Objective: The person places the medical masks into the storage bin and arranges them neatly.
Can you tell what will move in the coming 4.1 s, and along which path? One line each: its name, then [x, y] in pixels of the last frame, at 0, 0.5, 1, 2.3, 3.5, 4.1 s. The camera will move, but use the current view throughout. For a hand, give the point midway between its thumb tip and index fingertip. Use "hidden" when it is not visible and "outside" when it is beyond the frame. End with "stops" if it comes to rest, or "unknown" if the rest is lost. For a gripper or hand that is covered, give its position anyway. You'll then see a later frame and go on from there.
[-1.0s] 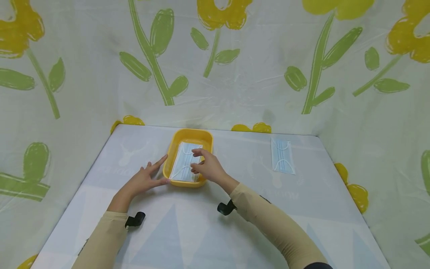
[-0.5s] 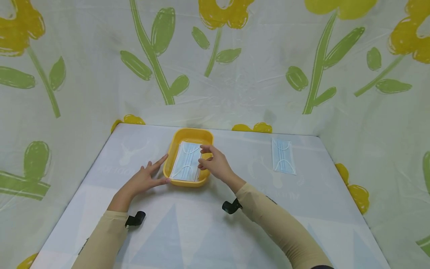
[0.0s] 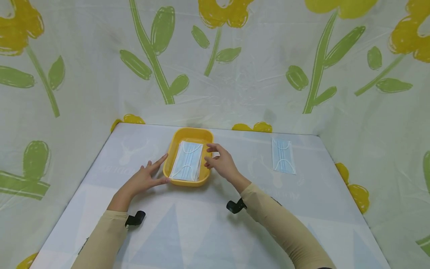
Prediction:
right hand: [204, 151] [209, 151] [215, 149] [235, 148] [255, 151] [268, 152]

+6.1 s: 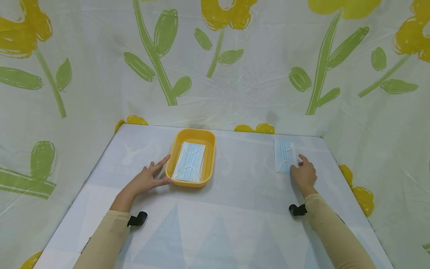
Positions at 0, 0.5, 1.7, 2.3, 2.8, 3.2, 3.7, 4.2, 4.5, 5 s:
light blue medical mask: [286, 156] [285, 156] [277, 161] [277, 161] [280, 159] [281, 160] [280, 159] stops
right hand: [298, 161] [299, 162] [293, 160] [290, 161] [293, 160] [290, 163] [289, 163] stops

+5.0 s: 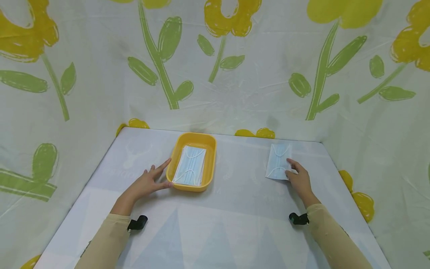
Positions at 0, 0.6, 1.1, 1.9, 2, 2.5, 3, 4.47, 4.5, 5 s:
light blue medical mask: [278, 161] [276, 161] [273, 162] [269, 162] [268, 162] [264, 161] [260, 162] [251, 163] [251, 163] [246, 162]
right hand: [287, 165] [284, 166] [282, 166] [277, 166] [276, 166] [273, 165] [268, 166] [257, 167] [257, 167] [253, 166]

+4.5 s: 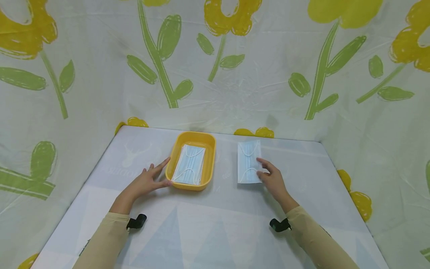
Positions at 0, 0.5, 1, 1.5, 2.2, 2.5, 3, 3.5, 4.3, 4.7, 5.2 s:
light blue medical mask: [250, 162] [245, 161] [241, 160] [235, 159] [227, 159] [224, 159] [215, 158] [206, 157] [198, 155] [192, 155] [190, 157]
right hand: [256, 166] [252, 165] [248, 164] [242, 163] [234, 162] [231, 161] [222, 161] [212, 160] [203, 158] [198, 157] [194, 158]

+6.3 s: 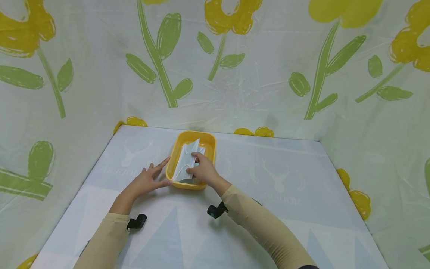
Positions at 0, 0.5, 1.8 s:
right hand: [186, 162] [188, 164] [214, 161]

